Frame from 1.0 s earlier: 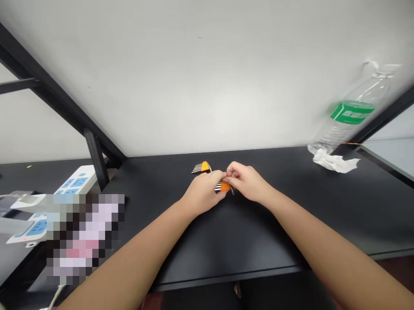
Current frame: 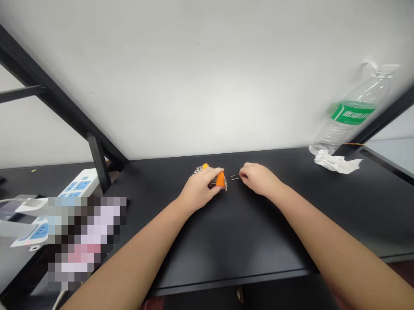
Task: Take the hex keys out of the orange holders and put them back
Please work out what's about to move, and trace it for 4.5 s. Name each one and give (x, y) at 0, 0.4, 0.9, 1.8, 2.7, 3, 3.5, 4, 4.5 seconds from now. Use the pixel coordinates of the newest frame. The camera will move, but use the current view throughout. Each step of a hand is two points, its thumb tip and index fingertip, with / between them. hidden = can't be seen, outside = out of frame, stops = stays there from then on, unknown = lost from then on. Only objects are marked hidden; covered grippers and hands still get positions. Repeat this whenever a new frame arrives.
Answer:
left hand: (219, 184)/(224, 171) (220, 185)/(225, 172) (220, 184)/(226, 172) (224, 188)/(231, 181) (220, 186)/(228, 173) (220, 186)/(227, 173) (221, 188)/(231, 177) stops
right hand: (245, 176)/(245, 181) (242, 188)/(241, 187) (241, 185)/(237, 185) (226, 176)/(231, 176) (243, 186)/(241, 184) (243, 187)/(240, 184) (246, 188)/(244, 186) (231, 175)/(236, 174) (230, 179)/(231, 182)

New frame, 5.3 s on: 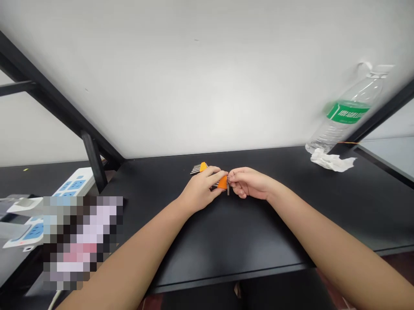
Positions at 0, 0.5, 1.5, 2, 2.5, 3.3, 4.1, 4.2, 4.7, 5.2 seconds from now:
orange hex key holder: (223, 183) (221, 182) (236, 171) (238, 167) (234, 175) (233, 162) stops
orange hex key holder: (203, 166) (203, 166) (202, 170) (207, 173) (212, 180) (216, 185) (215, 188) (217, 189) (215, 188) (209, 185)
left hand: (220, 187)/(228, 177) (221, 186)/(227, 176) (203, 177)/(209, 162) (208, 174)/(211, 174) (218, 181)/(216, 186) (219, 183)/(218, 190) (220, 187)/(217, 192) (222, 189)/(218, 195) (216, 189)/(217, 192) (213, 185)/(211, 187)
right hand: (228, 180)/(234, 182) (228, 178)/(232, 186) (237, 170)/(240, 171) (237, 172)/(238, 169) (235, 168)/(234, 164) (223, 180)/(224, 183) (228, 180)/(231, 181) (222, 185)/(223, 186) (234, 187)/(234, 185) (234, 187)/(231, 180)

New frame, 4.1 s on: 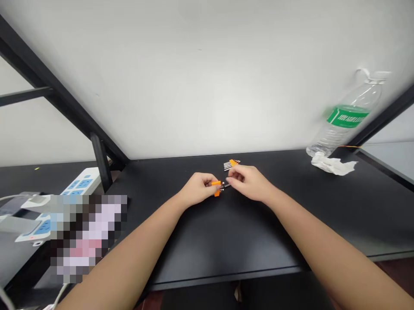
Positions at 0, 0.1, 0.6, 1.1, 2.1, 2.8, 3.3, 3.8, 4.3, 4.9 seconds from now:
slim silver hex key: hidden hidden hidden hidden hidden hidden hidden (221, 184) (228, 185) (237, 184)
right hand: (230, 181)/(232, 182) (223, 185)/(225, 186) (235, 188)/(236, 186) (235, 188)/(232, 181) (241, 186)/(241, 188) (234, 180)/(233, 182) (221, 186)/(222, 187) (223, 189)/(223, 189) (239, 187)/(242, 190) (249, 184)/(239, 181)

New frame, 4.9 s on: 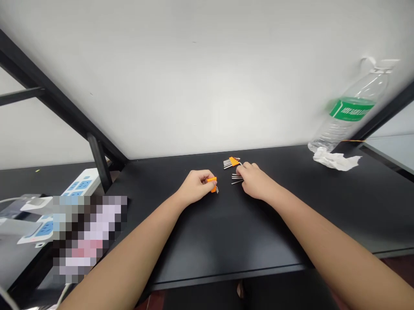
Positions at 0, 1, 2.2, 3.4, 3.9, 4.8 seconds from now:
tiny silver hex key: hidden hidden hidden (220, 192) (221, 190) (234, 189)
right hand: (248, 181)/(239, 179) (226, 192)/(222, 188) (236, 182)/(232, 180) (239, 185)/(238, 179) (241, 181)/(235, 177) (241, 188)/(239, 182)

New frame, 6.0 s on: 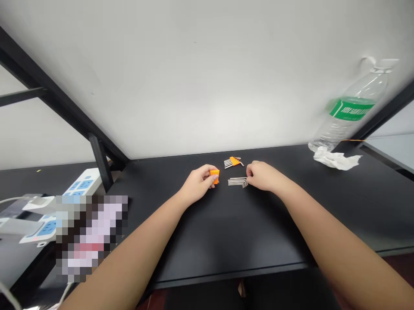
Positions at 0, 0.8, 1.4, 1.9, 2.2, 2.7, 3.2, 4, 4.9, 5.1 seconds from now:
orange hex key holder: (215, 177) (212, 174) (214, 178) (218, 179) (215, 176) (217, 175) (216, 175) (219, 180) (221, 184) (220, 183)
large silver hex key: (239, 178) (225, 167) (225, 169) (220, 168) (218, 166) (219, 165) (219, 164) (223, 170) hidden hidden
long silver hex key: hidden (236, 179) (236, 179) (236, 179) (237, 180) (231, 166) (228, 169) (229, 173) (227, 177) (227, 177)
left hand: (219, 175)/(219, 173) (215, 167)/(214, 169) (217, 170)/(216, 174) (221, 175)/(219, 176) (220, 173)/(218, 171) (220, 175)/(218, 172) (220, 173)/(218, 170) (221, 179)/(220, 176) stops
right hand: (251, 179)/(251, 180) (239, 167)/(232, 169) (239, 169)/(229, 173) (245, 170)/(241, 173) (248, 179)/(247, 181) (244, 167)/(236, 168) (241, 167)/(232, 170) (238, 173)/(228, 174) (233, 177)/(222, 177) (232, 179)/(222, 177)

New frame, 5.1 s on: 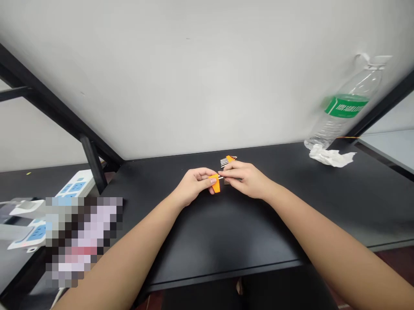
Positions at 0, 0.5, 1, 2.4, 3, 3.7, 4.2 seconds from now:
orange hex key holder: (215, 183) (216, 186) (216, 184) (213, 175) (214, 175) (215, 180) (215, 184)
long silver hex key: (221, 177) (222, 181) (221, 181) (215, 169) (216, 168) hidden hidden
medium silver hex key: hidden hidden hidden (233, 180) (224, 171) (222, 175) (223, 179)
right hand: (227, 179)/(217, 177) (225, 181)/(224, 185) (225, 181)/(231, 185) (244, 179)/(242, 182) (235, 168)/(229, 173) (236, 170)/(227, 176) (234, 175)/(227, 181)

